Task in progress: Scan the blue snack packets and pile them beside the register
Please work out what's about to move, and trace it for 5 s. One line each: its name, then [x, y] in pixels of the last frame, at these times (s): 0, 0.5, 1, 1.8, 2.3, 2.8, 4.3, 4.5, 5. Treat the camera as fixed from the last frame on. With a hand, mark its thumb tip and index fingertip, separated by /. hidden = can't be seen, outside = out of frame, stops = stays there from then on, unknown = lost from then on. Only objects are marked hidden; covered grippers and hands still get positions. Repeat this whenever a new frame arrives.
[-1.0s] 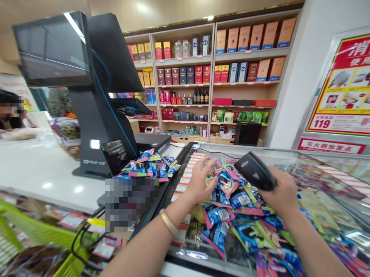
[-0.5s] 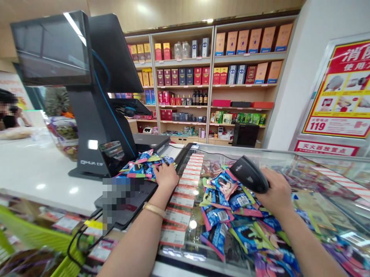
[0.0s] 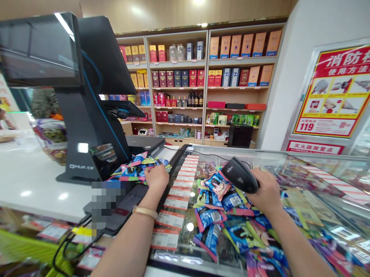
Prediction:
black handheld barcode scanner: [239, 175] [240, 175] [239, 175] [231, 182] [230, 183] [233, 182] [235, 179] [235, 179] [232, 181]
blue snack packet with green ends: [164, 164] [164, 164] [177, 167] [192, 168] [198, 172] [200, 178] [193, 190] stops
blue snack packet with pink ends: hidden hidden hidden hidden hidden hidden [169, 168] [183, 174] [187, 169]
left hand: [164, 173]/[164, 173] [167, 172]/[165, 169] [173, 161]/[178, 163] [198, 175]/[196, 156] [204, 180]/[202, 159] [205, 178]/[203, 165] [169, 177]/[171, 166] [184, 179]/[187, 164] [187, 176]/[188, 162]
right hand: [245, 182]/[242, 175] [246, 182]/[242, 173] [245, 182]/[242, 174] [241, 188]/[234, 179] [239, 189]/[232, 182] [241, 188]/[235, 179] [239, 186]/[238, 178] [239, 185]/[237, 178] [240, 186]/[235, 179]

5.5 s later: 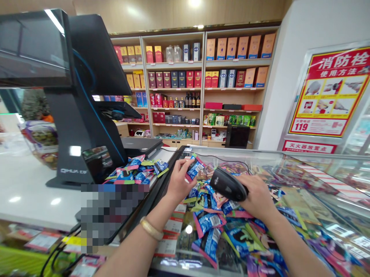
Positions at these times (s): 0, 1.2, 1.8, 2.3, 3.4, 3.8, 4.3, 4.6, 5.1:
black handheld barcode scanner: [228, 185] [232, 183] [232, 183] [230, 183] [233, 180] [233, 179] [231, 181] stops
blue snack packet with pink ends: [195, 169] [202, 185] [202, 185] [202, 185] hidden hidden hidden hidden hidden
blue snack packet with green ends: hidden [163, 166] [172, 160] [189, 157] [200, 185] [200, 185] [200, 185] [200, 185] hidden
blue snack packet with green ends: hidden hidden hidden hidden [162, 166] [164, 161] [166, 156] [168, 153] [186, 171]
left hand: [193, 176]/[194, 160] [174, 173]/[169, 166] [174, 166]/[178, 164] [189, 170]/[195, 168] [189, 173]/[195, 163] [164, 169]/[173, 160] [161, 167]/[167, 166] [170, 157]/[169, 149] [182, 168]/[187, 168]
right hand: [235, 191]/[229, 182] [238, 188]/[234, 181] [238, 187]/[234, 180] [236, 189]/[232, 180] [238, 186]/[235, 179] [240, 186]/[236, 177] [239, 186]/[234, 178] stops

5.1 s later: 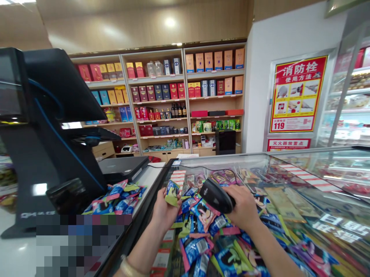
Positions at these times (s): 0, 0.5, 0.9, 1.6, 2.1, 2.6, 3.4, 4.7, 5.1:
black handheld barcode scanner: [217, 195] [213, 202] [208, 210] [215, 200] [217, 196] stops
blue snack packet with green ends: [172, 192] [177, 195] [181, 198] [183, 207] [177, 213] [177, 213] hidden hidden hidden
blue snack packet with pink ends: hidden hidden hidden hidden hidden [119, 191] [179, 185] [187, 205] [187, 205]
left hand: [168, 188]/[174, 189] [183, 200]/[177, 183] [186, 204]/[181, 183] [180, 196]/[183, 189] [163, 192]/[161, 182] [123, 193]/[116, 188] [179, 192]/[178, 176] [171, 197]/[171, 184] [116, 214]/[118, 192]
right hand: [224, 201]/[219, 193] [220, 207]/[215, 198] [217, 215]/[212, 208] [222, 206]/[216, 197] [223, 203]/[219, 194] stops

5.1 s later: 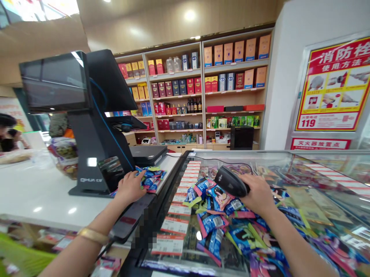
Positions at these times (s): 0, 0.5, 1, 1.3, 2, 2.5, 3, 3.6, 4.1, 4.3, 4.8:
blue snack packet with pink ends: hidden [137, 177] [192, 168] [195, 173] [198, 172] [212, 185] [210, 185] hidden hidden hidden hidden
blue snack packet with pink ends: hidden hidden hidden hidden hidden hidden hidden [129, 187] [134, 186] [161, 178] [191, 172]
left hand: [143, 188]/[144, 171] [139, 176]/[139, 168] [186, 164]/[187, 160] [188, 170]/[190, 165] [195, 172]/[197, 166] [217, 192]/[219, 176] [192, 181]/[192, 166] [134, 189]/[122, 187] [142, 184]/[140, 181] [158, 174]/[160, 178] [193, 174]/[195, 170]

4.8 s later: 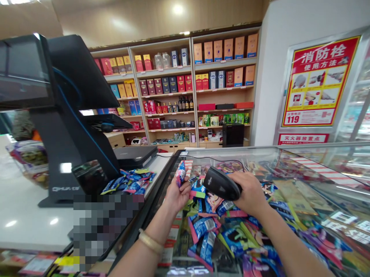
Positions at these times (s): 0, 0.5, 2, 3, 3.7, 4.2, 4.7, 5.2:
black handheld barcode scanner: [222, 183] [217, 190] [220, 184] [218, 187] [214, 196] [215, 193] stops
blue snack packet with pink ends: [181, 174] [183, 177] [150, 239] stops
blue snack packet with green ends: hidden hidden [123, 181] [163, 174] [180, 181] [184, 188] [171, 212] [171, 212]
left hand: [183, 175]/[186, 171] [184, 176]/[186, 177] [123, 186]/[119, 178] [162, 174]/[167, 171] [179, 179]/[182, 178] [183, 187]/[182, 181] [142, 188]/[142, 180] [134, 189]/[133, 181]
right hand: [229, 189]/[223, 182] [221, 196]/[219, 190] [228, 189]/[222, 182] [224, 192]/[220, 185] [221, 199]/[215, 194] [220, 198]/[216, 191] stops

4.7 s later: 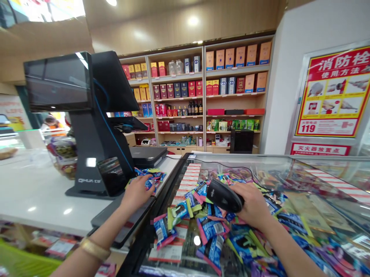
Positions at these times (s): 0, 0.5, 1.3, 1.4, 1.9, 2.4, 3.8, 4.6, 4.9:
blue snack packet with pink ends: [150, 183] [145, 184] [174, 183] [179, 184] [183, 187] [187, 230] [189, 237] stops
blue snack packet with green ends: hidden hidden hidden hidden hidden hidden [181, 180] [188, 194] [189, 208]
left hand: [154, 186]/[154, 178] [147, 186]/[146, 179] [174, 195]/[173, 183] [179, 198]/[179, 185] [176, 197]/[182, 186] [172, 238]/[183, 223] [177, 168]/[176, 172] [186, 179]/[185, 185] [178, 185]/[181, 183]

